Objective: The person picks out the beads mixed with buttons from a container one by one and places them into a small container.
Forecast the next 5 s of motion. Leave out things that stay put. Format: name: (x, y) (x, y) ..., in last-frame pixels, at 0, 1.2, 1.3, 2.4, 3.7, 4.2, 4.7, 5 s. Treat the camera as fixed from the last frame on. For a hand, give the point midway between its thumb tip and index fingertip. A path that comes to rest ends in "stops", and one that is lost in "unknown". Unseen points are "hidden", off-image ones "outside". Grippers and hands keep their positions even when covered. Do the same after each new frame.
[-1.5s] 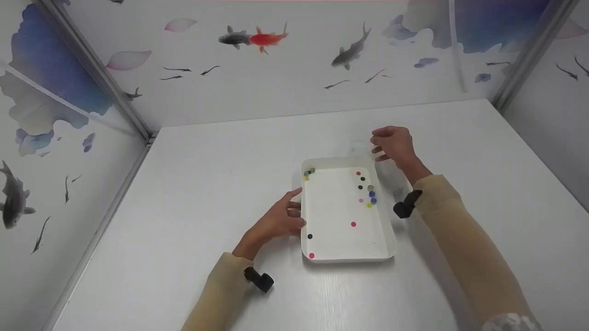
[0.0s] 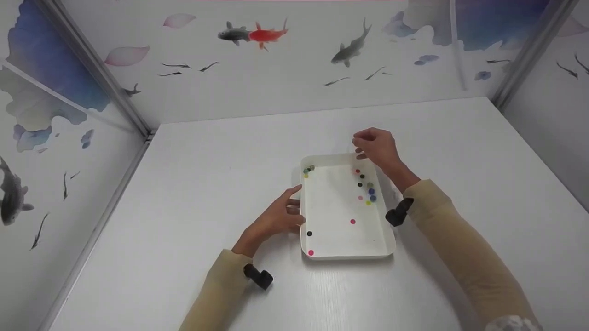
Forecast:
right hand: (357, 140) (330, 150) (328, 151) (316, 163) (311, 169) (311, 172) stops

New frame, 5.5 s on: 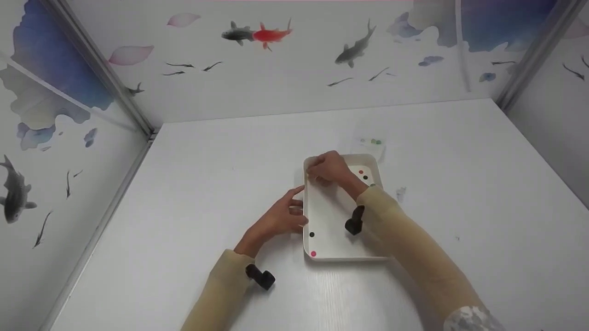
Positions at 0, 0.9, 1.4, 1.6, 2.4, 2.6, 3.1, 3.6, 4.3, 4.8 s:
green glass bead: (308, 171) (323, 155) (331, 151) (335, 150) (361, 136) (367, 134) (373, 133) hidden hidden hidden
right hand: (313, 173) (327, 156) (335, 151) (339, 149) (365, 136) (370, 133) (376, 131) (380, 133) (368, 132) (350, 136)

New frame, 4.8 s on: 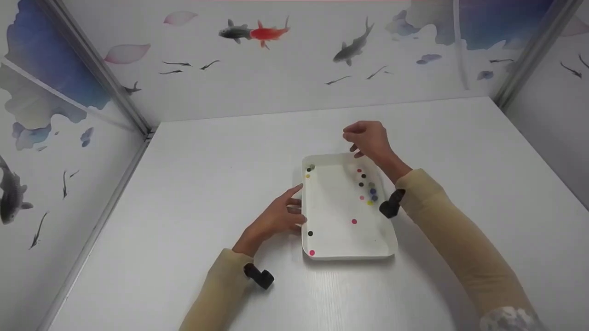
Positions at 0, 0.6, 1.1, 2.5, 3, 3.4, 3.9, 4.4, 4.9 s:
right hand: (348, 135) (337, 144) (330, 152) (318, 165) (316, 166) stops

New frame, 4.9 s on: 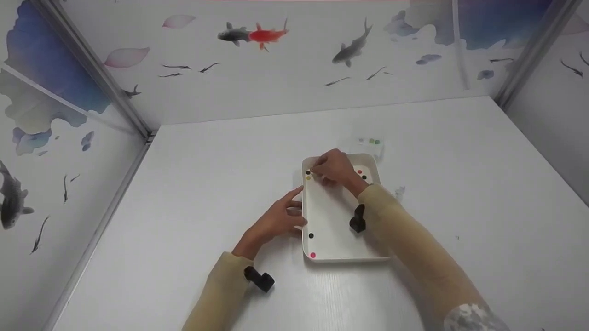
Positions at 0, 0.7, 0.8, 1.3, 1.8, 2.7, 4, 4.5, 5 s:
green glass bead: (313, 169) (315, 169) (315, 167) (324, 162) (335, 154) (357, 139) (377, 133) (376, 142) hidden
right hand: (317, 171) (320, 171) (321, 170) (327, 162) (339, 155) (360, 138) (379, 133) stops

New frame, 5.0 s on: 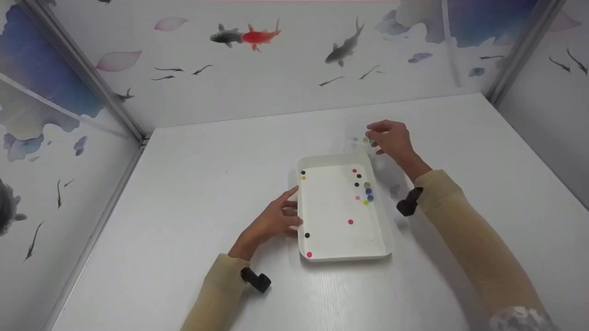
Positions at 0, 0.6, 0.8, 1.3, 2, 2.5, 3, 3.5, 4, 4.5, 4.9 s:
right hand: (371, 133) (371, 136) (373, 138) (375, 148) (375, 173) (376, 179) stops

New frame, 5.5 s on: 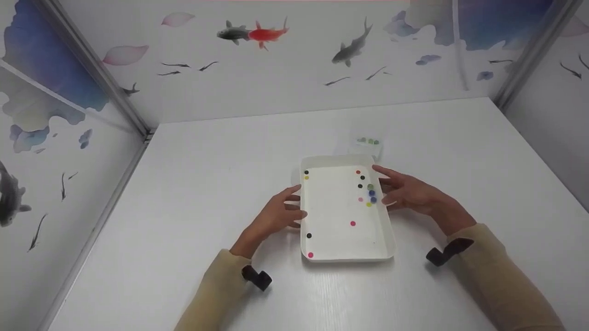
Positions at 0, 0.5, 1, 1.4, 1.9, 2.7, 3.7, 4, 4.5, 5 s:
left hand: (309, 200) (315, 184) (334, 176) (348, 169) (357, 169) (368, 178) (370, 184) stops

